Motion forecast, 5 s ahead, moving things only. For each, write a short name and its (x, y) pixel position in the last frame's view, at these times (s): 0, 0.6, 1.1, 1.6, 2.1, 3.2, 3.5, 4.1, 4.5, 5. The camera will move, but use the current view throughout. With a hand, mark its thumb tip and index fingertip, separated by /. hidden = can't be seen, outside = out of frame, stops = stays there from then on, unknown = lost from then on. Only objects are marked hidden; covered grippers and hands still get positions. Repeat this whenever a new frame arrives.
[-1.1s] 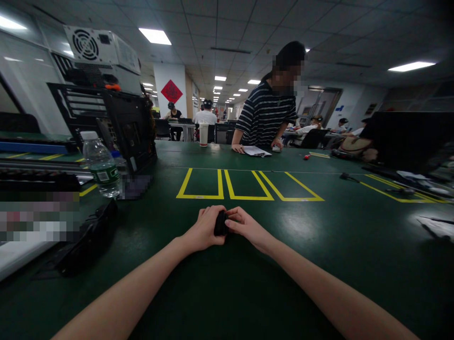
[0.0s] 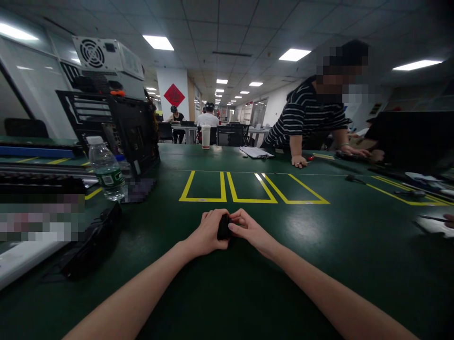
right hand: (232, 225)/(230, 220) (232, 226)/(231, 220) (230, 234)/(230, 219) (232, 232)/(230, 220) (231, 229)/(229, 221) (231, 227)/(230, 218) (232, 230)/(230, 222) (231, 235)/(230, 221) (231, 231)/(230, 218) (232, 230)/(231, 220)

